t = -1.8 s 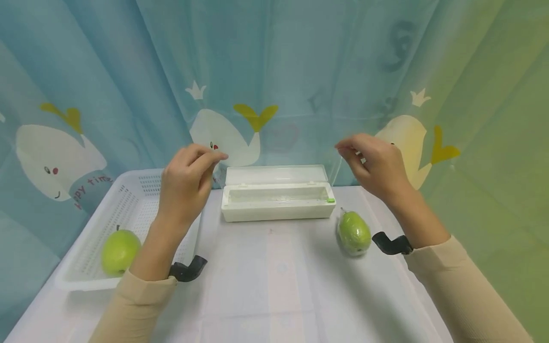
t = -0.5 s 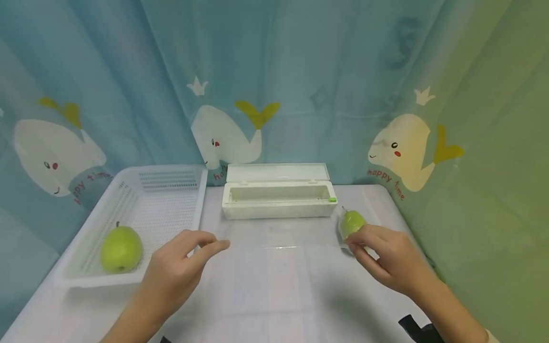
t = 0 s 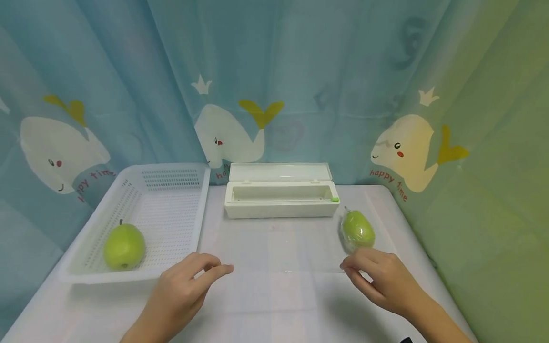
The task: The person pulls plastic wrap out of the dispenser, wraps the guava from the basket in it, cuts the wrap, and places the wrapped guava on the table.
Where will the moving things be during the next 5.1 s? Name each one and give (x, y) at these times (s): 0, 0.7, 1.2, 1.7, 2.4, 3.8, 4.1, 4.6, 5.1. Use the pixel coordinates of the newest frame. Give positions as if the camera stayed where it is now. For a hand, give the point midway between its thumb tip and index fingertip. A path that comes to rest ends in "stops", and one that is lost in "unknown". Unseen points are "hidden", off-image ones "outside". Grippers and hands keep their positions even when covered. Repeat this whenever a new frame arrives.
green guava: (124, 247) (124, 247) (124, 247) (124, 247) (124, 247) (124, 246) (124, 246) (134, 249) (137, 235)
clear plastic wrap sheet: (283, 242) (278, 254) (280, 253) (279, 256) (285, 257) stops
left hand: (219, 271) (227, 294) (233, 302) (233, 309) (220, 287) (117, 231) (120, 230) (132, 236) (133, 226)
right hand: (348, 272) (335, 292) (328, 297) (325, 300) (315, 278) (154, 242) (141, 249) (145, 238) (150, 230)

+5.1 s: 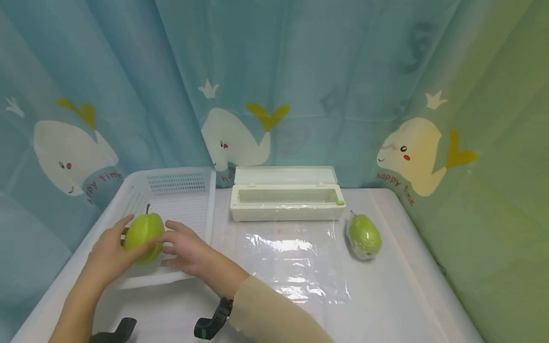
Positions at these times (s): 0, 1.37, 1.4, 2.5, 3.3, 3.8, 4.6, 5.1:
green guava: (144, 237) (252, 243) (255, 243) (293, 264) (292, 264) (294, 260) stops
left hand: (141, 228) (243, 236) (246, 235) (287, 264) (285, 261) (283, 259) (281, 256) (246, 307)
right hand: (157, 232) (259, 246) (262, 246) (295, 267) (293, 264) (294, 262) (302, 254) (329, 296)

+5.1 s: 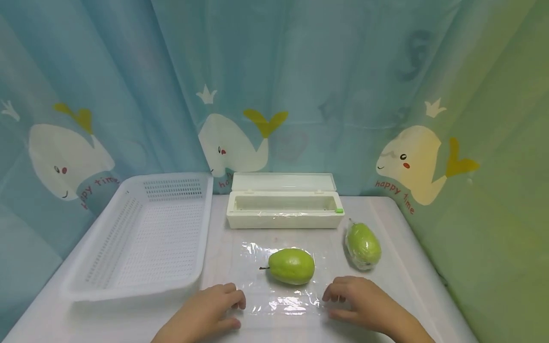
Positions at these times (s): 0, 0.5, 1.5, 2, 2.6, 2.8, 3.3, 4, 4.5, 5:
clear plastic wrap sheet: (286, 272) (284, 271) (283, 273) (281, 272) (284, 265) (283, 263) (284, 258) (281, 250) (284, 248) (290, 247)
left hand: (241, 318) (235, 329) (235, 317) (239, 315) (296, 281) (306, 284) (306, 281) (300, 264) (297, 254) (295, 244)
right hand: (327, 308) (331, 323) (334, 314) (332, 311) (326, 297) (323, 293) (314, 270) (310, 257) (319, 271) (302, 269)

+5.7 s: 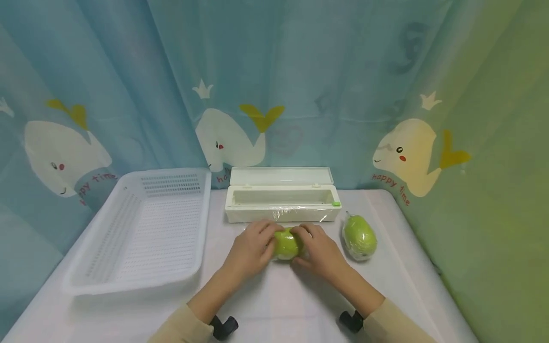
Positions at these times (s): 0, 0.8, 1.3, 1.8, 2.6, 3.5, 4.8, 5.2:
green guava: (287, 244) (288, 235) (288, 232) (287, 229) (284, 229) stops
clear plastic wrap sheet: (287, 236) (284, 233) (284, 231) (284, 229) (282, 227) (280, 229) (266, 230) (266, 230)
left hand: (279, 236) (284, 241) (282, 234) (282, 228) (281, 228) (278, 230) (232, 204) (234, 205)
right hand: (292, 247) (290, 235) (289, 231) (292, 230) (285, 230) (284, 229) (333, 203) (329, 204)

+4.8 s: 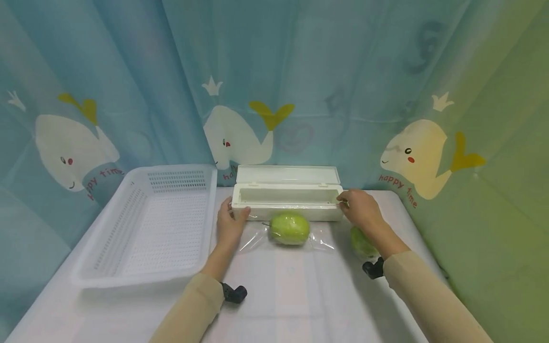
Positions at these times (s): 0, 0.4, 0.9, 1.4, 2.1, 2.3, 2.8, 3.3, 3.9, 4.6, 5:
small green slide cutter: (341, 202) (336, 202) (333, 203) (312, 203) (267, 203) (258, 203) (236, 202) stops
left hand: (237, 202) (240, 203) (240, 203) (239, 204) (239, 204) (240, 205) (240, 206) (235, 209) (272, 228) (299, 240) (299, 233)
right hand: (340, 203) (335, 204) (335, 205) (311, 205) (264, 204) (256, 204) (234, 203) (260, 195) (304, 209) (310, 210) (313, 210)

